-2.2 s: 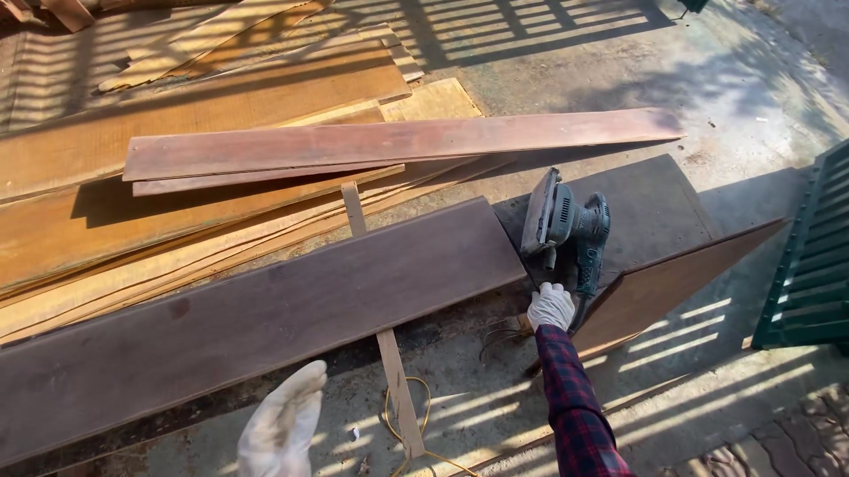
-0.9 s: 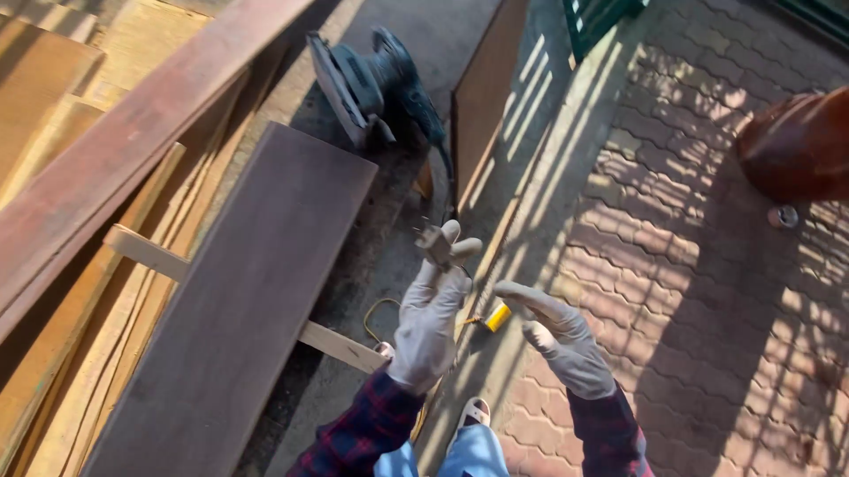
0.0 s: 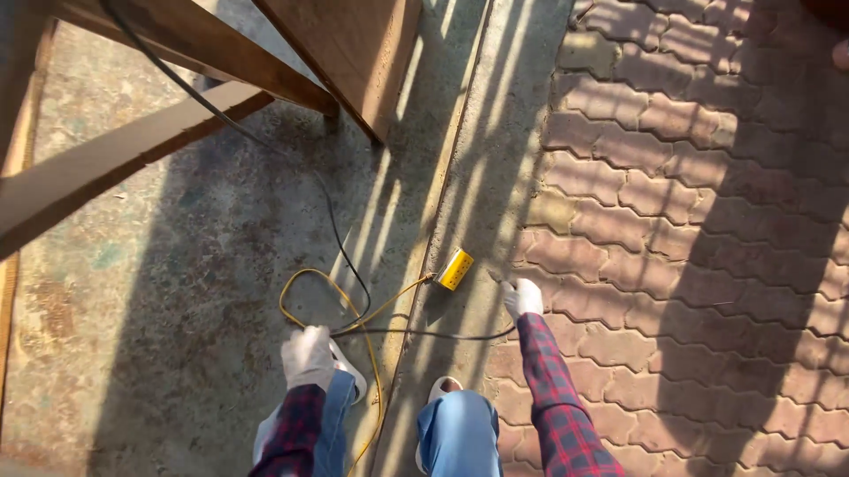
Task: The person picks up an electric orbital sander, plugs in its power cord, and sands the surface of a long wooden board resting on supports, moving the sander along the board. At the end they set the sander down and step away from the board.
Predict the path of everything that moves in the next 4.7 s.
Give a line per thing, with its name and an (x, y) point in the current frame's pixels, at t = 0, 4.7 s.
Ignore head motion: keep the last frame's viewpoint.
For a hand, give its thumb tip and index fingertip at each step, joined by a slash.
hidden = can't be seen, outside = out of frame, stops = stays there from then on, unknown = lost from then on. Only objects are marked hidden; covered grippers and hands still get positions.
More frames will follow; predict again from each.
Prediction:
left hand: (326, 344)/(325, 338) outside
right hand: (504, 281)/(509, 285) outside

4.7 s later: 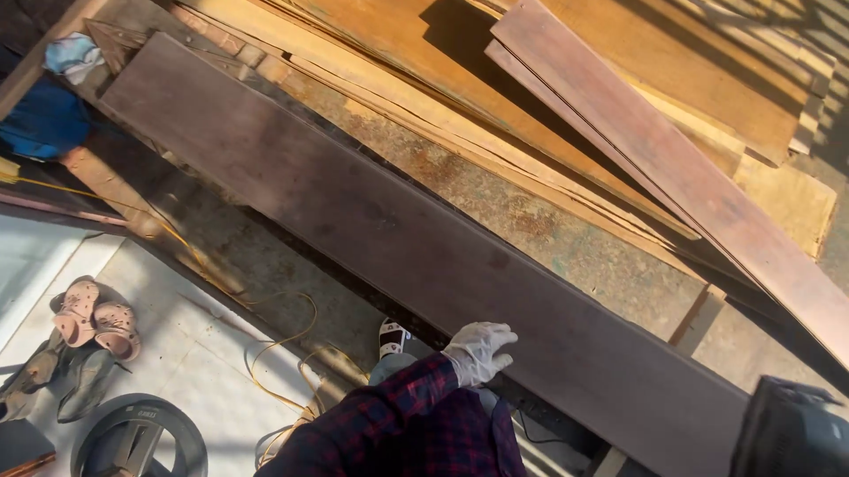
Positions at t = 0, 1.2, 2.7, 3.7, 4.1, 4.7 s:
teal electric orbital sander: (793, 431) (550, 337) (421, 273) (421, 269) (459, 292) (513, 342)
left hand: (513, 367)/(516, 342) (560, 312)/(540, 311) (420, 230)/(405, 248) (418, 224)/(405, 238) (459, 250)/(446, 258) (518, 307)/(503, 308)
right hand: (794, 462)/(808, 440) (569, 378)/(584, 349) (433, 305)/(445, 280) (437, 304)/(448, 284) (468, 328)/(484, 306) (518, 379)/(538, 354)

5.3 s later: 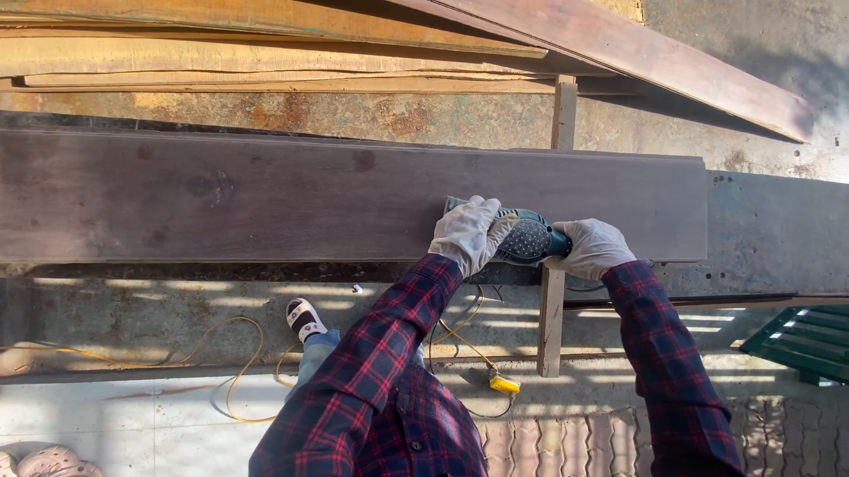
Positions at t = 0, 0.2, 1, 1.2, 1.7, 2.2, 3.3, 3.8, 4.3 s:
teal electric orbital sander: (520, 237) (555, 240) (538, 280) (572, 352) (517, 356) (435, 237) (398, 223) (375, 213) (344, 211)
left hand: (515, 216)/(493, 212) (555, 227)/(527, 213) (539, 263)/(526, 245) (582, 336)/(570, 309) (532, 333)/(515, 318) (422, 217)/(409, 214) (370, 174)/(368, 203) (343, 162)/(342, 192) (305, 159)/(308, 190)
right hand: (547, 267)/(546, 236) (581, 270)/(582, 240) (561, 320)/(565, 288) (578, 396)/(592, 372) (514, 397)/(529, 374) (465, 263)/(468, 237) (423, 250)/(429, 223) (401, 239)/(411, 217) (379, 233)/(380, 213)

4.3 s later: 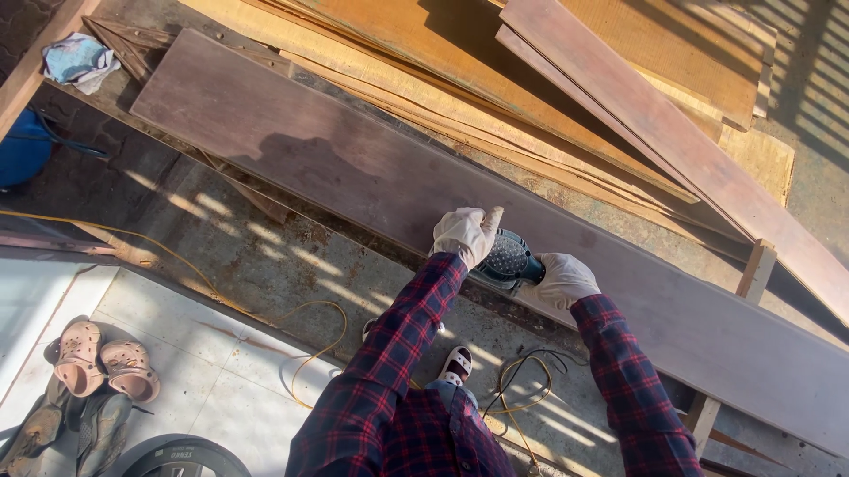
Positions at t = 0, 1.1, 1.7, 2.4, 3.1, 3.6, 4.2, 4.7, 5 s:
teal electric orbital sander: (503, 258) (426, 235) (358, 214) (298, 185) (229, 159) (167, 130) (107, 106) (119, 110) (153, 126)
left hand: (499, 207)/(480, 230) (416, 182)/(401, 205) (348, 161)/(338, 186) (289, 130)/(279, 159) (200, 95)/(205, 127) (133, 69)/(145, 100) (61, 37)/(72, 80) (78, 42)/(91, 81) (118, 61)/(127, 89)
right hand: (523, 289)/(526, 271) (444, 268)/(449, 248) (375, 246)/(387, 224) (300, 217)/(319, 197) (248, 191)/(265, 177) (192, 160)/(211, 153) (140, 142)/(158, 134) (147, 144)/(165, 138) (179, 162)/(196, 152)

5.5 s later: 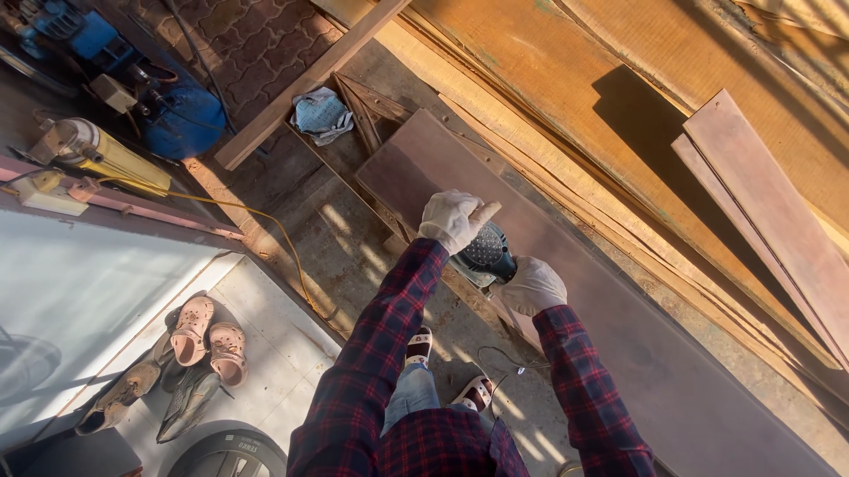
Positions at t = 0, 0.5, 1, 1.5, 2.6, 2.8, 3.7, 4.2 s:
teal electric orbital sander: (483, 252) (543, 294) (631, 349) (693, 405) (600, 340) (566, 317) (403, 195) (374, 166)
left hand: (496, 204)/(472, 215) (567, 256)/(536, 258) (665, 316)/(624, 318) (739, 385)/(689, 376) (625, 303)/(589, 310) (584, 273)/(550, 284) (401, 145)/(383, 166) (367, 114)/(356, 135)
right hand: (491, 290)/(502, 273) (547, 330)/(557, 310) (632, 385)/(640, 363) (695, 445)/(705, 420) (608, 380)/(615, 357) (574, 354)/(582, 330) (417, 231)/(429, 221) (397, 206)/(403, 198)

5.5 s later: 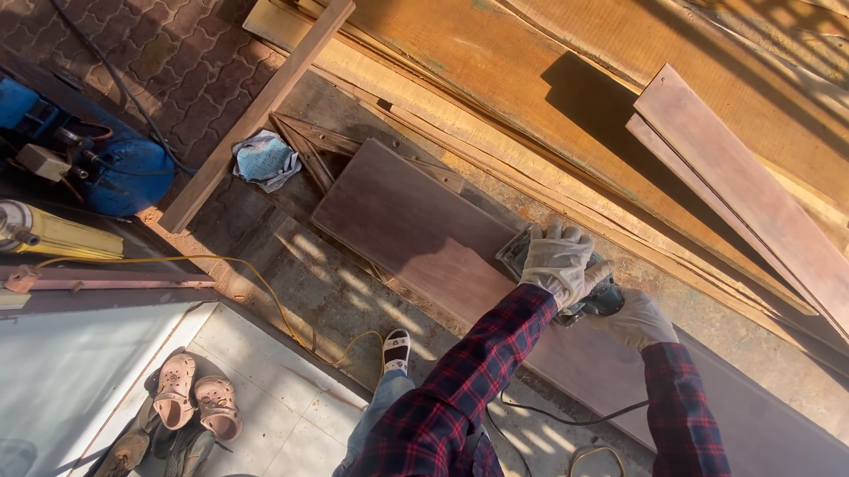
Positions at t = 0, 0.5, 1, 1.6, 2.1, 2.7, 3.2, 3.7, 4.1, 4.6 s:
teal electric orbital sander: (573, 282) (522, 244) (452, 203) (394, 159) (362, 147) (408, 177) (509, 228) (594, 275) (655, 304) (689, 333)
left hand: (614, 266)/(582, 245) (547, 217)/(516, 210) (468, 168)/(443, 170) (403, 120)/(379, 128) (366, 102)/(343, 114) (414, 134)/(390, 140) (524, 193)/(492, 193) (624, 242)/(588, 233) (700, 286)/(659, 260) (740, 333)/(697, 295)
right hand: (582, 320)/(597, 305) (536, 279)/(545, 261) (468, 235)/(482, 220) (410, 192)/(428, 177) (381, 176)/(391, 162) (423, 208)/(439, 193) (515, 260)/(530, 246) (598, 306)/(610, 292) (656, 342)/(662, 325) (698, 371)/(702, 353)

